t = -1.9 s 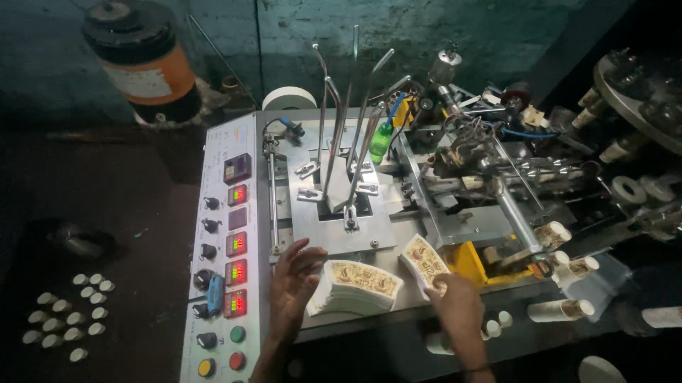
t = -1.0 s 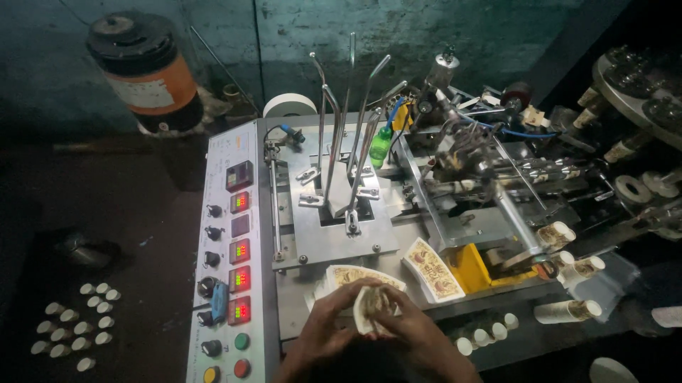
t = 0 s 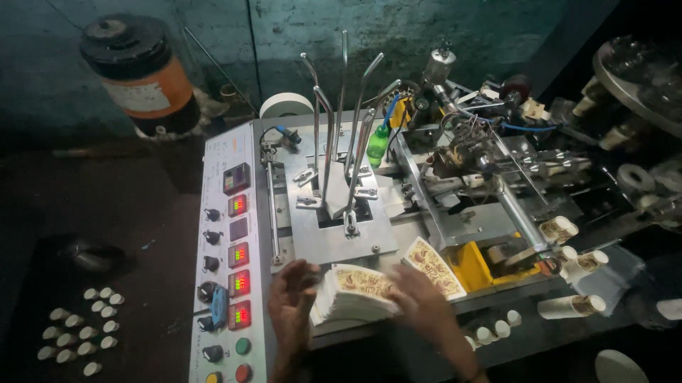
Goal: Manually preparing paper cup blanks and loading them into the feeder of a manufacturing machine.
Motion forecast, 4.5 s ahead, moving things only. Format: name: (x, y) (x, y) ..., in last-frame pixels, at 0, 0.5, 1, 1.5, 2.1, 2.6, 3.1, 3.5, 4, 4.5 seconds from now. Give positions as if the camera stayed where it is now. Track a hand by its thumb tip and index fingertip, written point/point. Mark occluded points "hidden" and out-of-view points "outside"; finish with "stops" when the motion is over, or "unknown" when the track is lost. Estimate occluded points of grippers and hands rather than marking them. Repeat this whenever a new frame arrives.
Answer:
small bundle of printed cup blanks: hidden (424, 263) (417, 284) (365, 317) (366, 268) hidden hidden hidden hidden hidden
small bundle of printed cup blanks: hidden hidden hidden hidden hidden (422, 266) (436, 267) (396, 303) (369, 305) (371, 277)
left hand: (314, 289)/(300, 261) (322, 285)/(319, 279) (373, 311)/(369, 274) (372, 338)/(368, 294) (365, 278)/(352, 250) (312, 277)/(304, 257) (328, 279)/(329, 270) (383, 317)/(379, 266) (371, 324)/(365, 288) (360, 293)/(351, 253)
right hand: (394, 296)/(393, 282) (426, 290)/(436, 278) (415, 318)/(425, 284) (375, 344)/(369, 321) (383, 291)/(384, 267) (414, 288)/(422, 278) (439, 292)/(449, 278) (391, 319)/(388, 286) (382, 329)/(373, 318) (382, 304)/(383, 270)

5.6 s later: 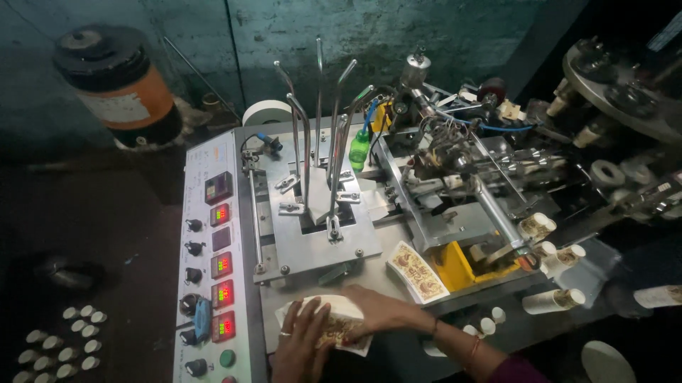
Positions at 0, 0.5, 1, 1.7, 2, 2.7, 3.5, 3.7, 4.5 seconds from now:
thick stack of paper cup blanks: (332, 321) (322, 329) (317, 323) (311, 327) (296, 319) (289, 307) (299, 304) (299, 303) (284, 307)
left hand: (329, 344)/(326, 303) (320, 345)/(316, 307) (316, 343)/(321, 280) (309, 342)/(313, 281) (324, 324)/(296, 280) (329, 316)/(293, 273) (314, 312)/(287, 276) (314, 318)/(287, 277) (314, 323)/(281, 282)
right hand: (347, 343)/(337, 291) (337, 344)/(319, 289) (354, 340)/(329, 293) (352, 346)/(323, 295) (318, 338)/(297, 282) (322, 332)/(310, 269) (322, 298)/(325, 227) (311, 308)/(313, 231) (289, 344)/(277, 279)

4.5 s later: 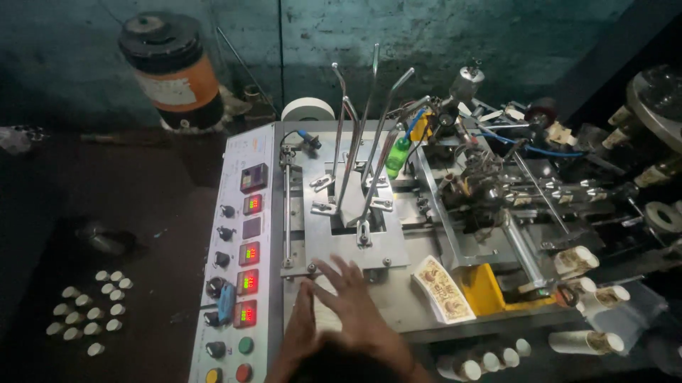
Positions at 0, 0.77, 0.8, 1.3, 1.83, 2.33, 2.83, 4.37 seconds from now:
thick stack of paper cup blanks: (326, 306) (339, 314) (337, 314) (333, 307) (336, 309) (338, 309) (338, 313) (420, 316)
left hand: (334, 322)/(306, 277) (306, 335)/(311, 278) (310, 335)/(312, 278) (306, 329)/(315, 276) (333, 316)/(329, 272) (336, 320)/(329, 278) (308, 344)/(323, 277) (446, 336)/(488, 303)
right hand: (312, 341)/(307, 274) (320, 356)/(340, 286) (319, 357)/(339, 288) (359, 328)/(343, 278) (352, 338)/(348, 280) (353, 336)/(348, 279) (360, 338)/(349, 283) (385, 368)/(399, 339)

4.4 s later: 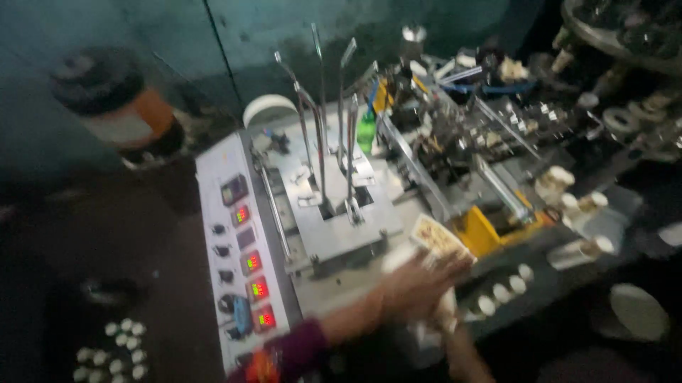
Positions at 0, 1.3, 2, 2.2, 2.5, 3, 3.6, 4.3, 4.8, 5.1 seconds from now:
thick stack of paper cup blanks: (418, 289) (412, 334) (423, 336) (430, 318) (468, 296) (419, 331) (423, 321) (397, 316) (299, 272) (314, 295)
left hand: (443, 302)/(474, 263) (438, 328)/(455, 302) (367, 336)/(401, 306) (362, 341)/(393, 314) (479, 380)/(481, 346) (436, 338)/(432, 304) (399, 357)/(402, 285) (353, 312)/(387, 299) (265, 298)/(302, 272) (322, 332)/(272, 292)
right hand: (396, 345)/(404, 316) (426, 351)/(413, 342) unknown

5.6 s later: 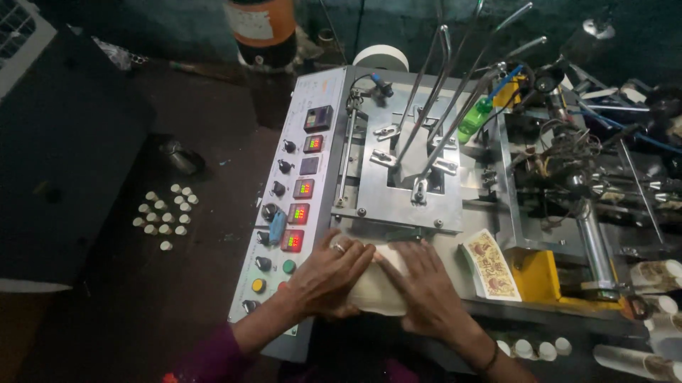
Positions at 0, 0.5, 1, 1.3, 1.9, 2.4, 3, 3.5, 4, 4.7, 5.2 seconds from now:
thick stack of paper cup blanks: (377, 281) (374, 268) (373, 268) (374, 273) (373, 251) (377, 251) (376, 253) (378, 254) (379, 268) (402, 255) (496, 209)
left hand: (365, 296)/(368, 245) (355, 290)/(369, 229) (351, 278)/(367, 229) (349, 284)/(366, 233) (372, 277)/(365, 231) (372, 276)/(362, 228) (370, 274)/(362, 230) (369, 271)/(361, 224) (352, 283)/(363, 232) (385, 279)/(379, 201) (441, 279)/(454, 216)
right hand: (404, 311)/(377, 251) (385, 302)/(379, 241) (388, 299)/(380, 245) (387, 301)/(377, 248) (373, 277)/(397, 211) (405, 251)/(417, 182) (413, 249)/(436, 179) (390, 282)/(380, 226) (400, 274)/(391, 244) (401, 280)/(455, 208) (488, 227)/(515, 208)

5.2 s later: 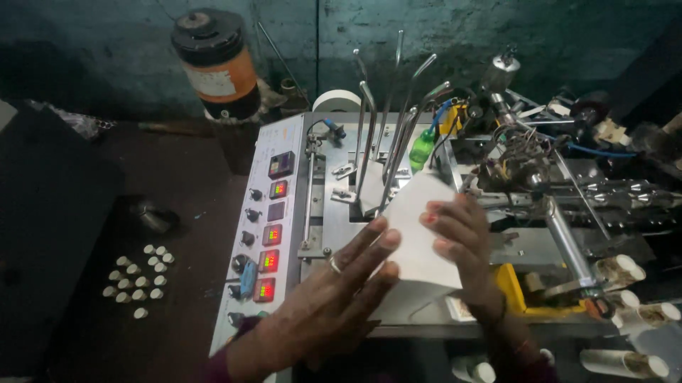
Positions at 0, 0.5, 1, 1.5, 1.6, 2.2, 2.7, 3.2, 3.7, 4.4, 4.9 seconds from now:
thick stack of paper cup blanks: (421, 243) outside (385, 88) (370, 147) (370, 149) (365, 167) (369, 167) (375, 179) stops
small bundle of printed cup blanks: hidden hidden hidden hidden hidden hidden hidden (460, 280) (470, 288) (382, 336) (371, 298)
left hand: (388, 316)/(370, 260) (409, 30)/outside (383, 138)/(389, 112) (366, 201)/(368, 171) (364, 203)/(368, 175) (353, 215)/(352, 206) (351, 209)/(354, 204) (345, 277)/(341, 267) (380, 326)/(379, 308) (379, 354)/(385, 309) (371, 306)/(359, 280)
right hand: (423, 258)/(439, 238) (441, 92)/(450, 59) (403, 81)/(394, 59) (380, 119)/(370, 115) (378, 125)/(368, 121) (388, 201)/(384, 201) (389, 201)/(383, 195) (456, 300)/(473, 284) (462, 311)/(480, 292) (388, 367)/(383, 337) (395, 320)/(392, 295)

